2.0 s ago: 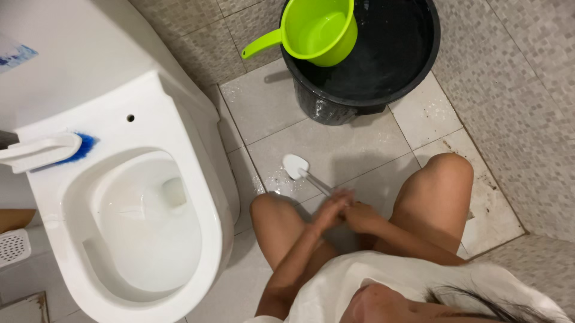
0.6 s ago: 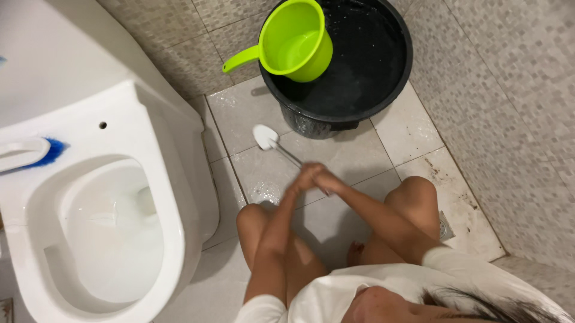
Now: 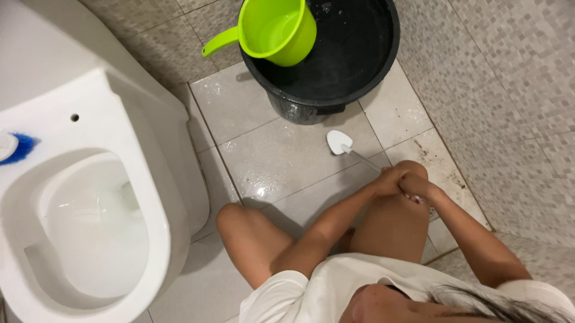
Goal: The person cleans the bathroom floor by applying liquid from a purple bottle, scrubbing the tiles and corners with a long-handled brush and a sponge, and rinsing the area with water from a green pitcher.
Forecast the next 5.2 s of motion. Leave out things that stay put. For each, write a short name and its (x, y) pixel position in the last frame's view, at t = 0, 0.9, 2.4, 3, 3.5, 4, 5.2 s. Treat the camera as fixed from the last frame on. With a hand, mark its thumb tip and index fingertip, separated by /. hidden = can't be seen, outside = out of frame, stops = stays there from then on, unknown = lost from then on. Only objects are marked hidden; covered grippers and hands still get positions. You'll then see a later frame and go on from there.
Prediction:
white long-handled scrub brush: (372, 165) (268, 173) (277, 129) (228, 137) (237, 152) (269, 155) (193, 159)
large black bucket: (322, 49) (322, 49) (316, 35) (277, 46) (264, 45) (259, 43) (223, 55)
left hand: (407, 193)/(408, 180) (273, 181)/(265, 150) (265, 76)/(260, 76) (220, 118)/(203, 109) (236, 133)/(222, 122) (246, 106)/(223, 107) (193, 150)/(181, 151)
right hand: (363, 201)/(363, 207) (275, 173)/(272, 163) (299, 107)/(318, 96) (199, 85)/(218, 87) (178, 63)/(197, 65) (286, 114)/(276, 94) (162, 115)/(177, 111)

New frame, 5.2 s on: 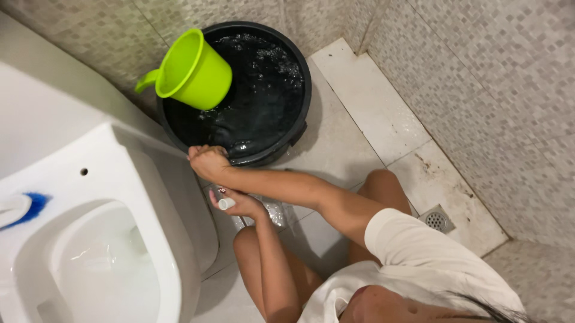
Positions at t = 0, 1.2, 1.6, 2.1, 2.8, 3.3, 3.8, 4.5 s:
white long-handled scrub brush: (223, 197) (275, 177) (253, 171) (226, 198) (171, 168) (156, 187) (173, 213) (215, 234)
green plastic pitcher: (193, 71) (193, 71) (193, 71) (207, 61) (206, 93) (152, 64) (151, 32) (211, 66)
left hand: (222, 189)/(211, 191) (258, 162)/(246, 161) (248, 157)/(234, 152) (220, 186)/(213, 183) (161, 150)/(155, 148) (146, 159)/(140, 158) (165, 186)/(158, 182) (210, 200)/(200, 192)

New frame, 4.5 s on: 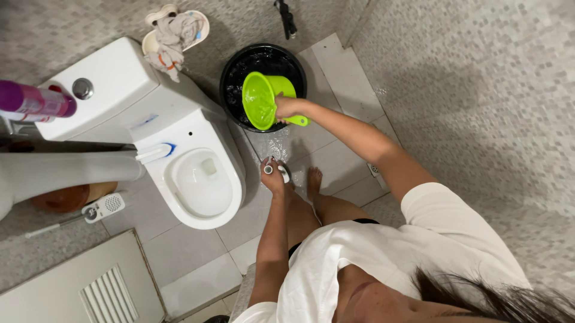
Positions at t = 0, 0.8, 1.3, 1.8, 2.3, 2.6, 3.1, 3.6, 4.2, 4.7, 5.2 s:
white long-handled scrub brush: (275, 170) (300, 157) (308, 134) (315, 95) (314, 92) (311, 87) (311, 92) (294, 100) (314, 97) (316, 97) (320, 104)
green plastic pitcher: (267, 100) (321, 96) (350, 45) outside outside outside (303, 54) (280, 67) (289, 37) (306, 34) (315, 33)
left hand: (273, 159)/(268, 156) (302, 149)/(294, 138) (310, 126)/(303, 115) (319, 91)/(313, 81) (318, 85)/(314, 76) (313, 82)/(310, 72) (314, 86)/(311, 79) (299, 97)/(301, 94) (320, 92)/(319, 92) (322, 94)/(323, 93) (324, 101)/(325, 99)
right hand: (276, 116)/(272, 112) (324, 113)/(316, 108) (326, 54)/(331, 45) outside outside outside (309, 65)/(304, 62) (294, 86)/(293, 79) (295, 41)/(298, 47) (309, 55)/(309, 51) (328, 46)/(328, 48)

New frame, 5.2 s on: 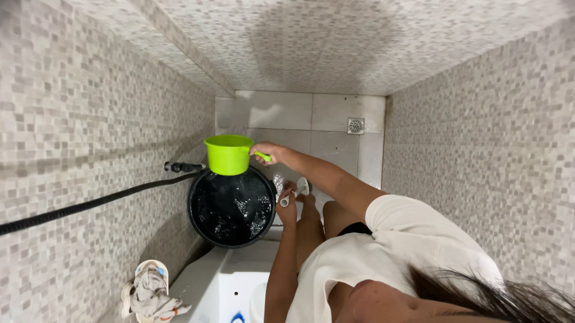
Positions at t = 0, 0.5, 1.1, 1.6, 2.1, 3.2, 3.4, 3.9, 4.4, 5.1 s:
white long-handled scrub brush: (293, 195) (305, 190) (314, 184) (310, 182) (305, 176) (298, 133) (298, 131) (304, 135) (304, 138) (298, 151)
green plastic pitcher: (228, 154) (246, 121) (238, 113) (245, 105) (284, 83) (317, 80) (352, 81) (369, 86) (383, 100) (337, 115)
left hand: (292, 190)/(291, 186) (307, 184)/(305, 182) (314, 179)/(312, 177) (309, 179)/(307, 177) (304, 177)/(301, 175) (299, 131)/(299, 128) (298, 130)/(298, 127) (305, 134)/(305, 130) (305, 136)/(305, 133) (299, 149)/(297, 146)
right hand: (247, 155)/(249, 154) (270, 144)/(264, 133) (288, 130)/(274, 121) (299, 123)/(287, 113) (339, 117)/(322, 101) (354, 117)/(342, 100) (378, 121)/(369, 102) (387, 129)/(382, 108) (393, 135)/(392, 119) (350, 150)/(346, 135)

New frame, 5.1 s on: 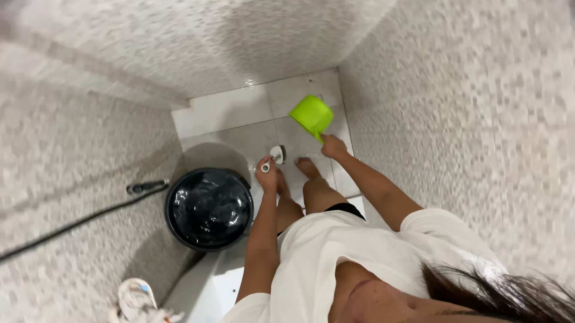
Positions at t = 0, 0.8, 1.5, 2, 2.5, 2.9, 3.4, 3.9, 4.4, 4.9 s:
white long-handled scrub brush: (271, 161) (249, 266) outside outside (239, 252) (233, 206) (236, 206) (242, 207) (248, 238) outside
green plastic pitcher: (312, 115) (203, 220) (191, 249) stops
purple bottle: outside outside outside outside (191, 237) (187, 129) (184, 99) (233, 114) (231, 208) outside
left hand: (272, 158)/(270, 156) (245, 265)/(244, 264) outside outside (223, 253)/(221, 251) (226, 205)/(223, 202) (229, 204)/(226, 202) (235, 206)/(233, 203) (239, 238)/(236, 236) outside
right hand: (325, 148)/(319, 133) (207, 255)/(194, 247) outside outside (217, 223)/(199, 205) (193, 135)/(188, 125) (183, 102)/(179, 95) (240, 125)/(230, 106) (243, 206)/(223, 190) outside

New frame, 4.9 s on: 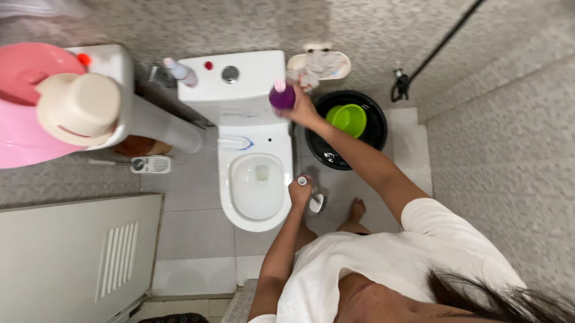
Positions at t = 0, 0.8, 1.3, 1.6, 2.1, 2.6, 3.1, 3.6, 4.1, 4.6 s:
white long-handled scrub brush: (311, 193) (262, 174) (278, 185) (306, 190) (371, 172) (380, 172) (382, 172) (382, 173) (371, 175) (305, 171)
purple bottle: (282, 98) (230, 47) stops
small white bottle: (181, 73) (193, 77) (259, 139) (361, 185) (437, 147) (494, 131) (477, 104) (462, 144) (433, 145) (304, 130)
left hand: (310, 178)/(310, 176) (252, 166)/(252, 162) (274, 173)/(276, 171) (312, 178)/(312, 176) (372, 168)/(373, 166) (383, 167)/(385, 164) (384, 168)/(385, 165) (385, 168)/(387, 165) (373, 169)/(375, 166) (305, 162)/(305, 159)
right hand: (279, 113)/(287, 86) (184, 91)/(190, 60) (250, 144)/(253, 127) (357, 187)/(366, 177) (433, 144)/(434, 142) (485, 128)/(485, 126) (483, 104)/(483, 101) (470, 141)/(470, 136) (427, 147)/(440, 139) (301, 138)/(300, 122)

